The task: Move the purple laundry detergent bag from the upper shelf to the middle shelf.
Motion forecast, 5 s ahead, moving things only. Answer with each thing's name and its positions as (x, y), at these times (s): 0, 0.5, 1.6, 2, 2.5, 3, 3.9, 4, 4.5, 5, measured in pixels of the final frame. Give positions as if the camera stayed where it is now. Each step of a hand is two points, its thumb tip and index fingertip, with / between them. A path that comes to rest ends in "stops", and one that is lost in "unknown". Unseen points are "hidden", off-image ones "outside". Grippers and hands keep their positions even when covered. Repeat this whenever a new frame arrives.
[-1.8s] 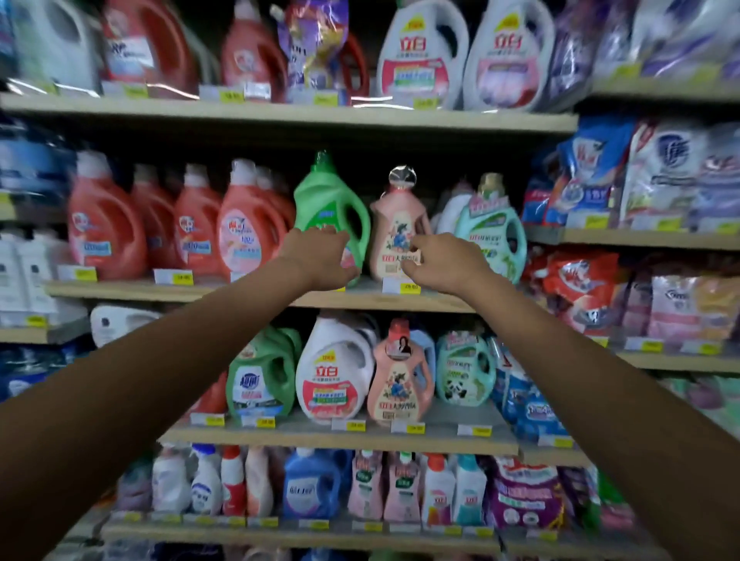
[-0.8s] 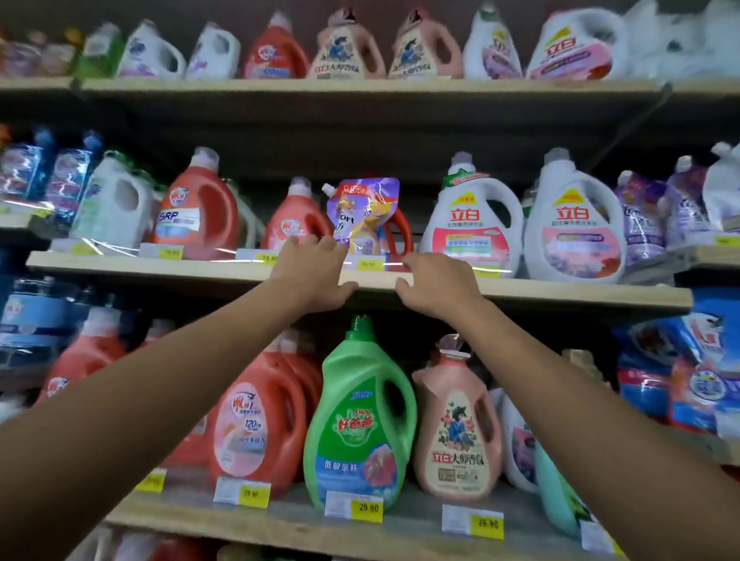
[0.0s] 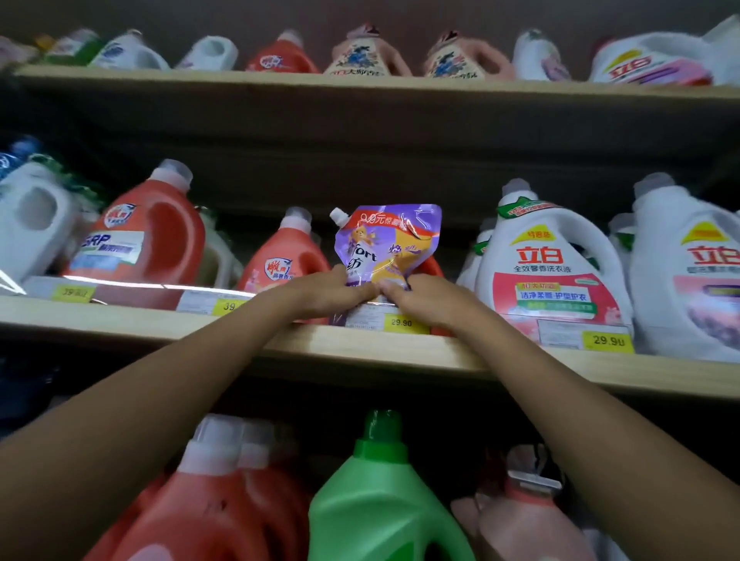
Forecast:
purple Comfort detergent pouch: (385, 260) (395, 236) hidden hidden hidden hidden outside outside outside outside
left hand: (384, 286)/(362, 282) (381, 274)/(368, 222) unknown
right hand: (376, 279)/(396, 301) (394, 276)/(402, 260) unknown

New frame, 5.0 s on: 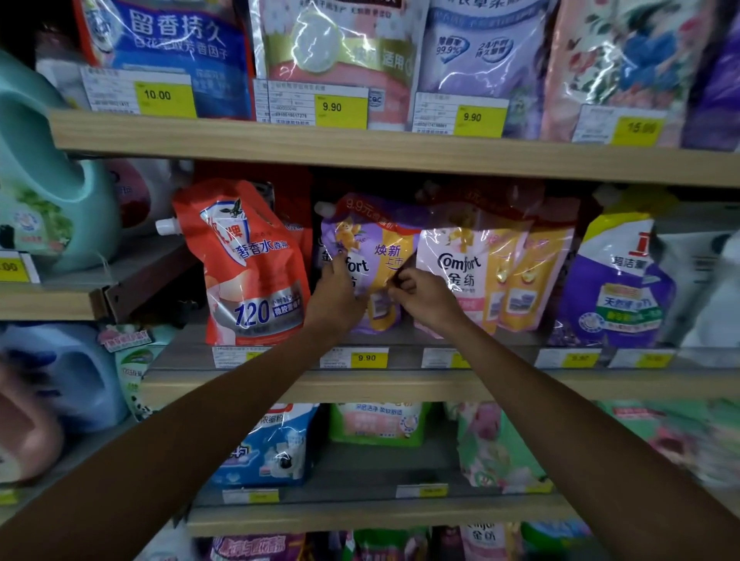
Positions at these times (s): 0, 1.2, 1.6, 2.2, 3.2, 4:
left hand: (367, 299)/(347, 259) outside outside outside outside outside
right hand: (388, 290)/(395, 286) outside outside outside outside outside

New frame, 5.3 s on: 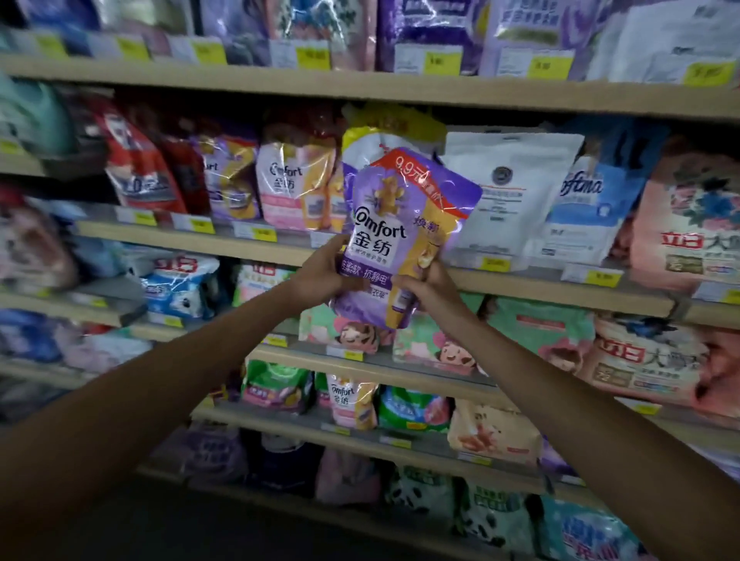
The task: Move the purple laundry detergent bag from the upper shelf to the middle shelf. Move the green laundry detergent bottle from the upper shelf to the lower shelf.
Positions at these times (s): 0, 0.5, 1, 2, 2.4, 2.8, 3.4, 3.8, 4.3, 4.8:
purple Comfort detergent pouch: (399, 239) (191, 202) (202, 165) (219, 171) (214, 170) (208, 170) stops
left hand: (363, 289)/(362, 246) (183, 243)/(175, 217) (193, 189)/(184, 165) (208, 209)/(204, 176) (201, 209)/(198, 178) (194, 214)/(193, 176) (149, 216)/(155, 201) (52, 236)/(64, 211) outside outside
right hand: (393, 278)/(408, 271) (202, 222)/(211, 209) (213, 175)/(218, 169) (225, 199)/(234, 185) (217, 200)/(234, 188) (218, 203)/(237, 197) (185, 220)/(208, 214) (85, 216)/(111, 220) outside outside

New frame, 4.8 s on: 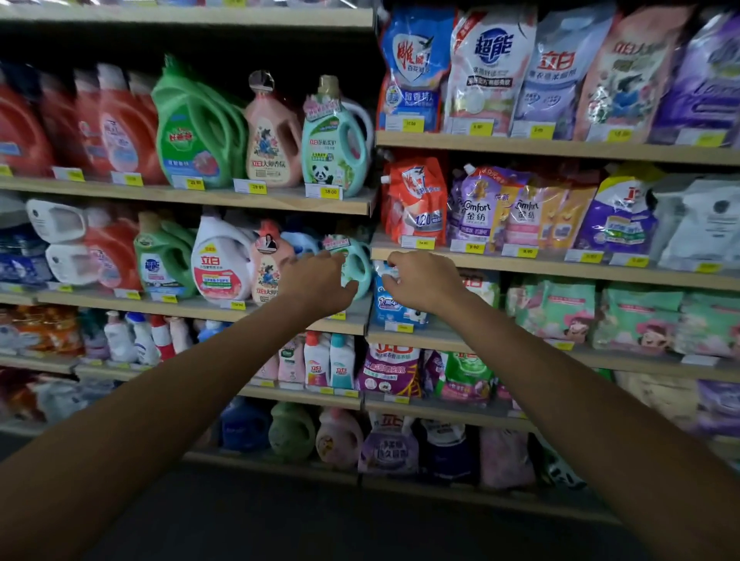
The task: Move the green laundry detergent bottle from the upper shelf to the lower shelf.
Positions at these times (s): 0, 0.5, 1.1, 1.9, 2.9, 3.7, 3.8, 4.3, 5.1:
mint green panda detergent bottle: (334, 142) (334, 142) (334, 142) (330, 146) (318, 127) (331, 250) (328, 254) (330, 263) (347, 275)
left hand: (355, 279)/(338, 258) (305, 224)/(292, 214) (313, 167)/(302, 152) (319, 159)/(314, 135) (309, 149)/(288, 113) (319, 268)/(311, 240) (317, 270)/(308, 239) (319, 280)/(312, 251) (336, 294)/(332, 269)
right hand: (383, 269)/(390, 256) (345, 216)/(354, 216) (343, 161)/(353, 152) (332, 156)/(358, 140) (326, 148)/(341, 115) (331, 268)/(357, 243) (330, 273)/(357, 250) (330, 282)/(357, 263) (345, 289)/(369, 275)

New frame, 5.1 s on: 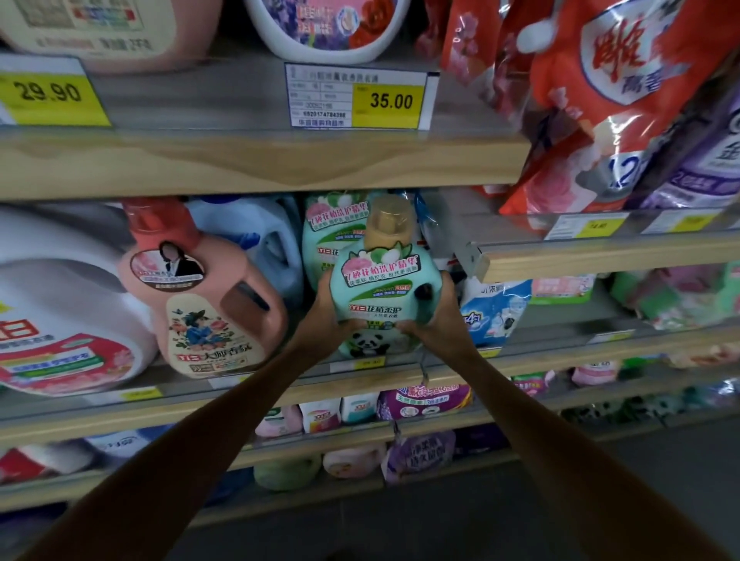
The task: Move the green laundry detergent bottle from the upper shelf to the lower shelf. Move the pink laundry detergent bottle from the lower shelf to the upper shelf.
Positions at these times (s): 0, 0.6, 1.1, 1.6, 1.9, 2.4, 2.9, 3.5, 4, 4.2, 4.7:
pink detergent bottle with red cap: (202, 298) (202, 298) (202, 298) (205, 290) (212, 294) (186, 308) (149, 335) outside hidden hidden outside
left hand: (363, 326)/(339, 269) (310, 343)/(285, 329) (185, 368)/(147, 355) (201, 334)/(162, 297) (204, 335)/(167, 295) (203, 353)/(184, 320) (176, 382)/(164, 352) outside unknown
right hand: (393, 326)/(426, 276) (365, 330)/(378, 327) (232, 352)/(255, 306) (214, 337)/(266, 276) (220, 336)/(267, 283) (191, 356)/(253, 288) (177, 388)/(227, 290) outside/(78, 224) unknown

